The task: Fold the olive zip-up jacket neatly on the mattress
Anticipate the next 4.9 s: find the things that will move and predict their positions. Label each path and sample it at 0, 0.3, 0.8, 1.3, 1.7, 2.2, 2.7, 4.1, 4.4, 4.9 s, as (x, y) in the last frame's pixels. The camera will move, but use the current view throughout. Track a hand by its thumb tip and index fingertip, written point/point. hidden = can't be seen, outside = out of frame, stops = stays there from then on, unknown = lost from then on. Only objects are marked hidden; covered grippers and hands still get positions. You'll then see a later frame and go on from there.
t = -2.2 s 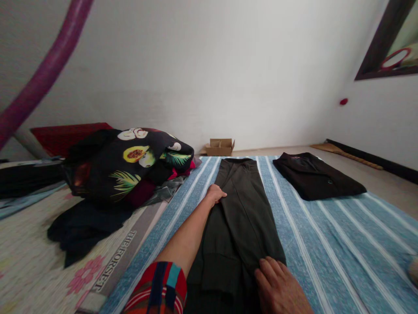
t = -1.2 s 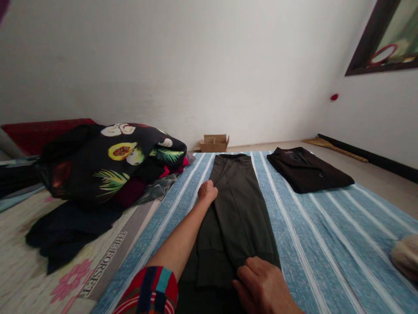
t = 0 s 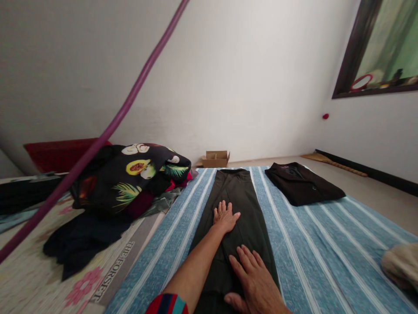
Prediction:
left hand: (239, 213)/(230, 204) (245, 226)/(235, 215) (243, 229)/(235, 216) unknown

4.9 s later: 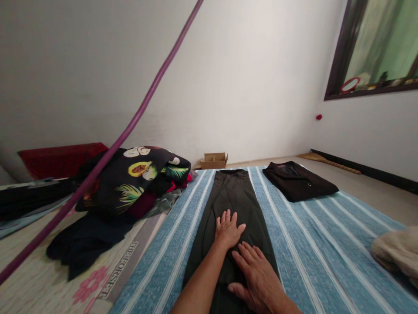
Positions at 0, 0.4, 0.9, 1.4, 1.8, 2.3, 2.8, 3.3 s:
right hand: (231, 288)/(231, 254) (230, 290)/(231, 254) (233, 290)/(232, 253) (250, 303)/(245, 266) (259, 309)/(253, 285) outside/(249, 291) outside/(240, 298) outside/(242, 292)

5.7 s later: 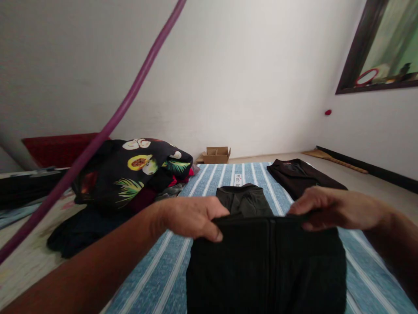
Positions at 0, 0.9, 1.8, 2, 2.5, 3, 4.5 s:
olive zip-up jacket: (261, 253) (246, 223) (247, 226) (247, 226) (247, 225) (239, 154) (250, 219)
left hand: (225, 246)/(232, 252) (225, 184)/(223, 184) (227, 185)/(221, 187) (229, 186)/(223, 186) (227, 184)/(224, 182) (216, 135)/(214, 128) (221, 238)/(219, 231)
right hand: (311, 240)/(301, 246) (250, 183)/(250, 182) (250, 184)/(256, 187) (251, 186)/(256, 188) (254, 182)/(257, 180) (264, 137)/(269, 132) (246, 254)/(242, 248)

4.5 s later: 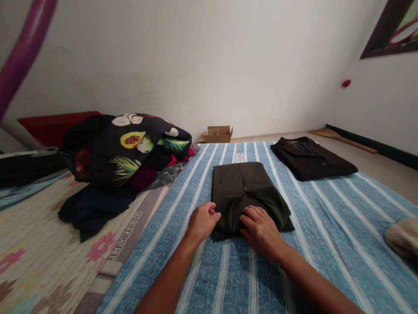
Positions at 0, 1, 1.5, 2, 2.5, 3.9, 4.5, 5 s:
left hand: (218, 214)/(217, 208) (224, 205)/(222, 207) (219, 199)/(218, 209) (218, 198)/(219, 197) (219, 201)/(222, 198) (239, 203)/(242, 198) (258, 191)/(263, 189) (257, 189)/(262, 190)
right hand: (243, 228)/(240, 223) (239, 227)/(234, 226) (232, 231)/(233, 233) (232, 232)/(230, 236) (229, 233)/(230, 237) (279, 192)/(279, 191) (276, 191)/(273, 187) (272, 191)/(269, 191)

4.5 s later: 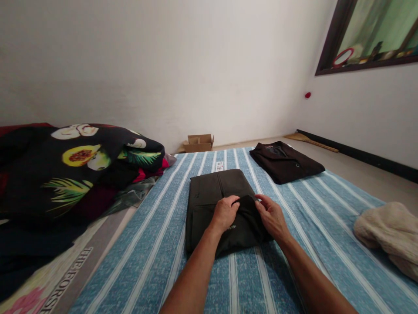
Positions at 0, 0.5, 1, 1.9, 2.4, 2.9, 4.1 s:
right hand: (256, 201)/(254, 197) (252, 202)/(250, 202) (253, 203)/(254, 201) (247, 221)/(249, 225) (251, 220)/(245, 218) (252, 222)/(247, 226) (250, 223)/(244, 225)

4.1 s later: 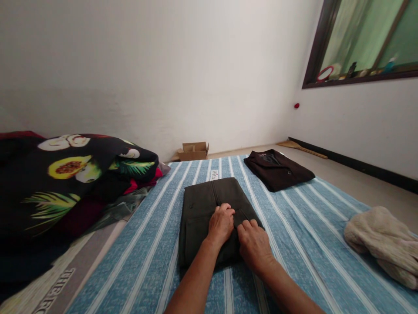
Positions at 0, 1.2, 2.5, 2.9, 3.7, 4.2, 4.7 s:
left hand: (230, 215)/(235, 215) (226, 256)/(232, 249) (208, 262)/(216, 262) (210, 256)/(216, 262) (211, 257)/(213, 269) (206, 276)/(217, 271) (216, 243)/(209, 229)
right hand: (246, 234)/(240, 236) (252, 256)/(244, 257) (227, 255)/(224, 254) (227, 256)/(227, 263) (237, 251)/(231, 254) (240, 263)/(229, 259) (242, 267)/(230, 258)

